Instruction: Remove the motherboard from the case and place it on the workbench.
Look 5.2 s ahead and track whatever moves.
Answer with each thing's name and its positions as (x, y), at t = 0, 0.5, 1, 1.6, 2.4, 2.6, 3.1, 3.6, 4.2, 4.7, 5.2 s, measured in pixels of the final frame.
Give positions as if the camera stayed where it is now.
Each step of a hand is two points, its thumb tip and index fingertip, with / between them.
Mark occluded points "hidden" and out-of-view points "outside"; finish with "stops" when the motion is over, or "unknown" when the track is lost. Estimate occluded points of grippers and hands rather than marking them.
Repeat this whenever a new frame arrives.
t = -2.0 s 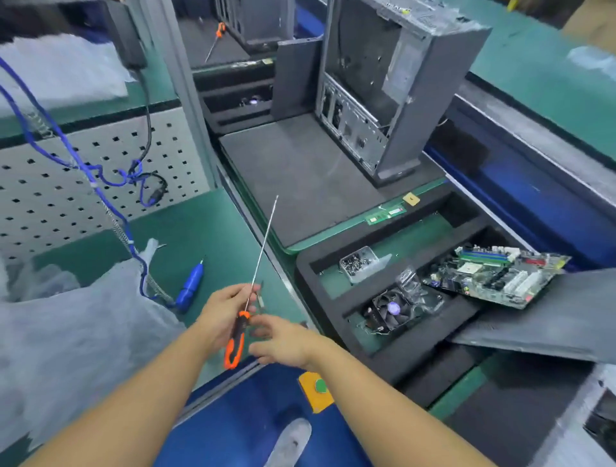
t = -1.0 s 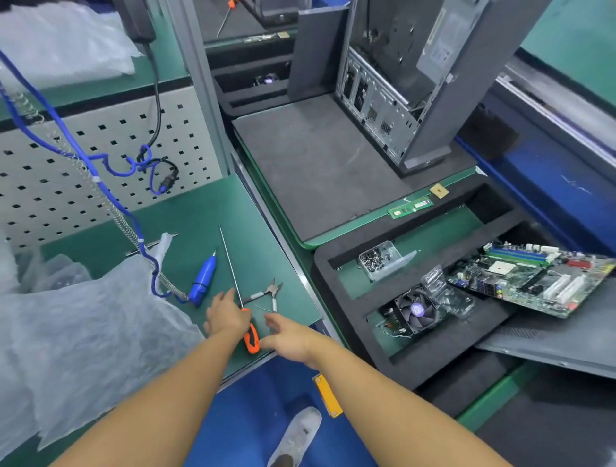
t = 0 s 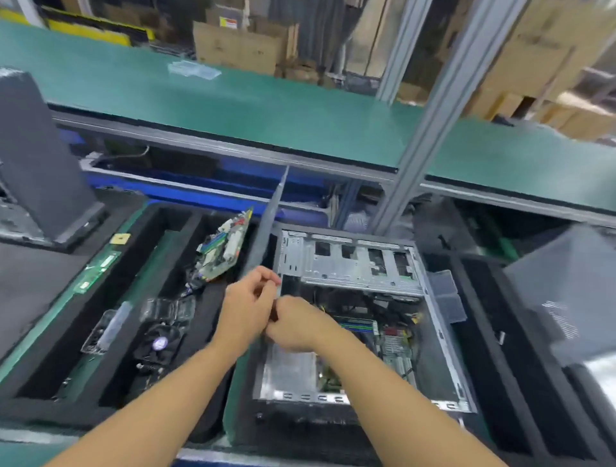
green motherboard with black cooling fan: (366, 358) (366, 361) (360, 361) (361, 349) (364, 345) (364, 346) (362, 341) (368, 329) (365, 338) (365, 327) (364, 328)
left hand: (269, 286)/(280, 285) (335, 316)/(334, 320) (326, 307)/(329, 315) (329, 308)/(330, 315) (328, 317)/(323, 324) (328, 318)/(324, 327) (356, 351)/(341, 333) (352, 352)/(344, 355) (344, 363)/(354, 359) (336, 349)/(314, 369) (324, 353)/(319, 310)
right hand: (272, 325)/(275, 332) (358, 377)/(354, 327) (348, 377)/(338, 324) (348, 359)/(341, 307) (359, 371)/(359, 358) (362, 379)/(361, 364) (369, 365)/(364, 365) (369, 352)/(365, 341) (358, 377)/(369, 359) (365, 344)/(370, 341) (364, 343)/(369, 340)

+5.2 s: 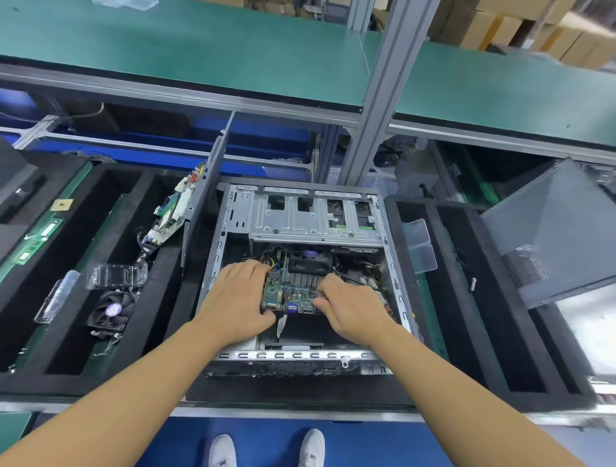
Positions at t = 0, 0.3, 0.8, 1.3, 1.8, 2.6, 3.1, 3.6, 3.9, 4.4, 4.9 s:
green motherboard with black cooling fan: (313, 283) (313, 283) (311, 285) (310, 288) (308, 295) (306, 278) (309, 281) (309, 282) (309, 288) (312, 289) (313, 292)
left hand: (271, 311)/(269, 267) (272, 309)/(269, 266) (274, 312)/(268, 261) (281, 322)/(269, 260) (278, 309)/(269, 265) (271, 304)/(257, 283) (266, 307)/(270, 284) (270, 313)/(268, 284) (272, 312)/(265, 309) (269, 297)/(269, 294) (273, 328)/(268, 313)
right hand: (315, 298)/(323, 295) (314, 297)/(322, 296) (312, 316)/(325, 291) (315, 333)/(331, 305) (305, 331)/(324, 308) (310, 307)/(325, 289) (308, 312)/(326, 294) (310, 316)/(326, 298) (309, 324)/(326, 304) stops

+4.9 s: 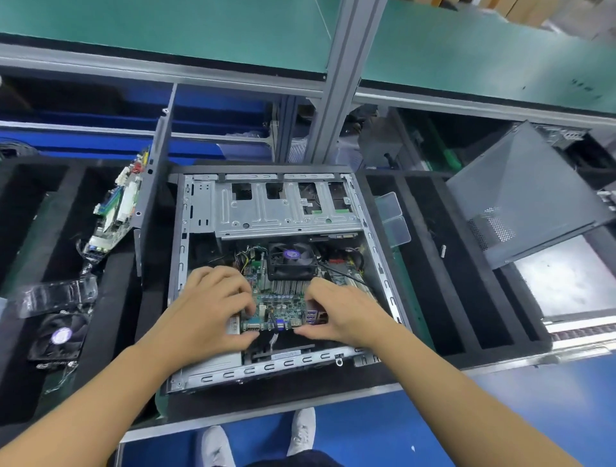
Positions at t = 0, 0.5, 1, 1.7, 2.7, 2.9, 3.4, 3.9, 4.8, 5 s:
green motherboard with black cooling fan: (296, 290) (297, 293) (299, 295) (312, 307) (306, 296) (304, 295) (293, 293) (299, 288) (293, 286) (292, 287)
left hand: (258, 336)/(250, 320) (256, 335)/(246, 333) (253, 340)/(246, 336) (361, 265)/(344, 269) (287, 260)/(281, 244) (275, 259)/(269, 245) (239, 273)/(238, 277) (244, 265)/(245, 270) (237, 267)/(237, 269) (234, 268)/(236, 267)
right hand: (296, 329)/(313, 305) (296, 336)/(316, 310) (297, 337)/(317, 312) (296, 339)/(309, 307) (296, 333)/(314, 310) (295, 334)/(314, 311) (293, 341)/(311, 315) (296, 337)/(315, 312) (286, 336)/(307, 313) (289, 333)/(303, 311)

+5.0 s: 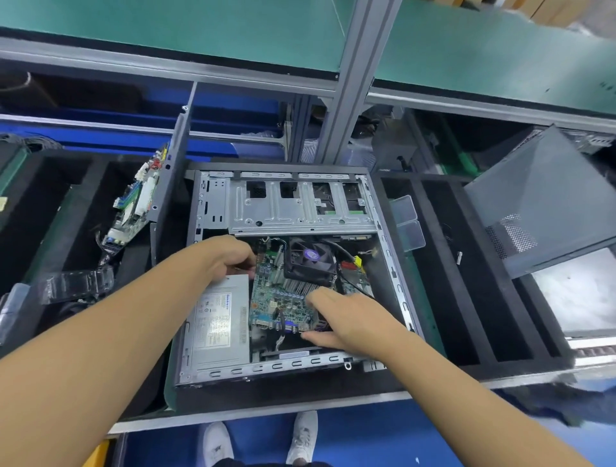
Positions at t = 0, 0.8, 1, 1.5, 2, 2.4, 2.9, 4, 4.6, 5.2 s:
left hand: (251, 264)/(252, 263) (260, 264)/(260, 264) (265, 254)/(262, 254) (253, 263)/(251, 266) (254, 266)/(254, 266) (291, 319)/(306, 314) (283, 317)/(295, 318) (289, 315)/(295, 316) stops
right hand: (303, 332)/(319, 310) (309, 335)/(327, 312) (305, 337)/(321, 314) (311, 337)/(327, 316) (317, 322)/(324, 311) (319, 319)/(328, 310) (317, 323)/(328, 315) (314, 329)/(327, 319) stops

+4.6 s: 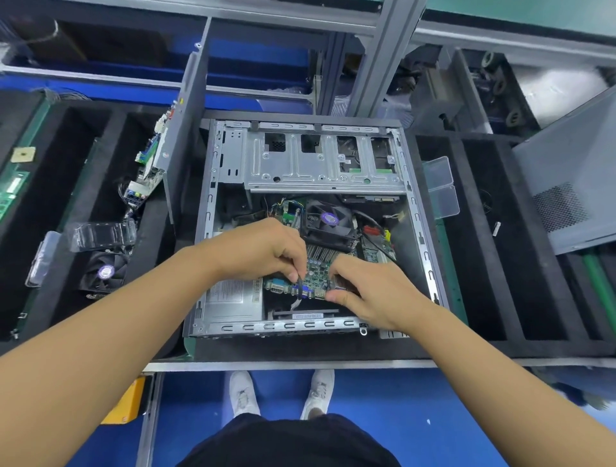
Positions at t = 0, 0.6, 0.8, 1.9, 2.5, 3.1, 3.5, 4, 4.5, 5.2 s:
green motherboard with black cooling fan: (325, 256) (326, 254) (326, 256) (320, 250) (330, 237) (382, 229) (427, 183) (388, 100) (492, 167) outside
left hand: (299, 279)/(303, 280) (300, 278)/(303, 278) (300, 277)/(306, 279) (260, 279)/(260, 276) (269, 258)/(265, 240) (261, 221)/(253, 218) (272, 190)/(271, 208) (251, 96)/(285, 148) (350, 106)/(366, 132) (511, 170)/(516, 173)
right hand: (326, 293)/(340, 284) (328, 294)/(340, 285) (327, 294)/(341, 286) (330, 271)/(339, 271) (334, 244)/(343, 249) (382, 152)/(424, 185) (473, 88)/(535, 122) (409, 82)/(427, 133) (485, 230)/(501, 204) (596, 312)/outside

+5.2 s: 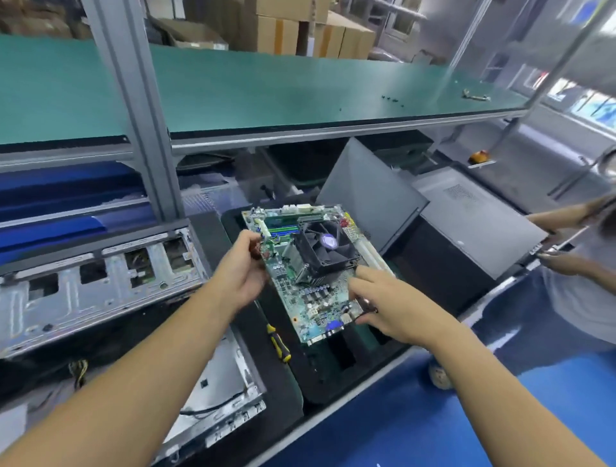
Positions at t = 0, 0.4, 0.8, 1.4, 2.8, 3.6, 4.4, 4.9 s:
green motherboard with black cooling fan: (316, 265) (357, 309) (347, 316) (323, 325) (275, 355) stops
open metal computer case: (96, 351) (96, 351) (96, 351) (96, 351) (120, 358) (113, 370) (120, 372) (131, 339)
left hand: (264, 239)/(272, 238) (298, 298)/(300, 303) (303, 297)/(294, 305) (287, 297)/(298, 294) outside (1, 323)/outside (15, 299)/outside outside
right hand: (355, 322)/(357, 302) (385, 356)/(372, 346) (379, 358)/(364, 354) (348, 350)/(353, 355) (225, 308)/(226, 299) (229, 323)/(249, 339) (191, 400)/(197, 394) (229, 321)/(238, 310)

